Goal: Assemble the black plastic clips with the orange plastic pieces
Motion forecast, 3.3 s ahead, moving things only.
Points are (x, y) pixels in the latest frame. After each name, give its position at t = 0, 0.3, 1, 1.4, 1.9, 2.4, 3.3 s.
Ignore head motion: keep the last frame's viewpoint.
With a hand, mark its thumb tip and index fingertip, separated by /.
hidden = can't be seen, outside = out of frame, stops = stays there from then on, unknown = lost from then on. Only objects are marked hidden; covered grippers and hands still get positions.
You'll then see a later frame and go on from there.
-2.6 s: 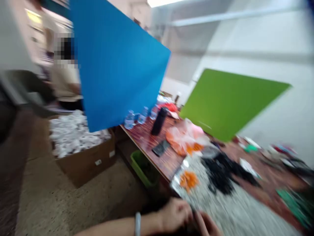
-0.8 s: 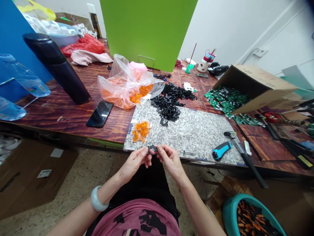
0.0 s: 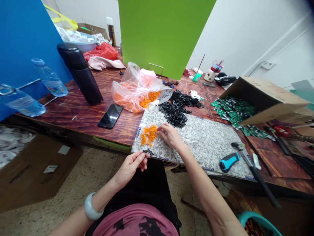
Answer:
black plastic clip: (148, 152) (150, 152) (154, 152) (154, 151) (154, 154) (153, 155) (157, 160)
orange plastic piece: hidden (165, 137) (165, 144) (158, 152) (155, 152) (154, 153) (156, 162)
left hand: (147, 154)/(150, 158) (149, 154)/(152, 159) (151, 151)/(154, 158) (154, 155)/(156, 161) (154, 157)/(156, 163) (152, 157)/(154, 163) (154, 165)/(156, 170)
right hand: (158, 132)/(157, 132) (168, 135)/(166, 139) (170, 142)/(169, 144) (163, 155)/(161, 154) (161, 155)/(159, 154) (160, 156)/(158, 154) (160, 164)/(158, 163)

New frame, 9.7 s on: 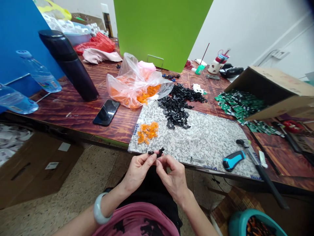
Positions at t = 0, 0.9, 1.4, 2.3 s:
black plastic clip: (158, 153) (157, 152) (154, 158) (158, 162)
left hand: (157, 156)/(162, 161) (155, 155)/(159, 162) (155, 161)/(157, 168) (155, 162)/(157, 172)

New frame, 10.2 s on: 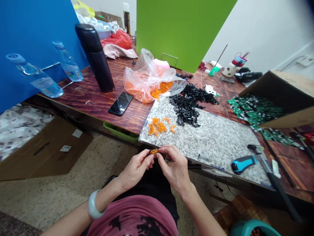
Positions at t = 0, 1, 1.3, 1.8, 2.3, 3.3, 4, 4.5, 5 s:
black plastic clip: (153, 153) (153, 157) (153, 158) (153, 161) (155, 160) (171, 173) hidden hidden hidden
orange plastic piece: (154, 151) (153, 159) (153, 159) (153, 160) (155, 162) (170, 171) hidden hidden hidden
black plastic clip: (180, 122) (180, 122) (180, 122) (180, 122) (180, 122) (180, 122) (180, 122) (180, 120) (165, 161)
left hand: (153, 156)/(154, 163) (151, 162)/(151, 170) (151, 162)/(151, 171) (152, 163)/(152, 171) (153, 166)/(158, 163) (157, 175)/(161, 166) (156, 174)/(159, 171) (155, 166)/(159, 168) (165, 159)/(166, 166)
right hand: (160, 154)/(157, 154) (157, 160)/(154, 157) (157, 161)/(154, 159) (158, 161)/(154, 161) (161, 163)/(157, 161) (176, 175)/(174, 174) (231, 165)/(228, 159) (181, 124)/(180, 123) (175, 161)/(172, 154)

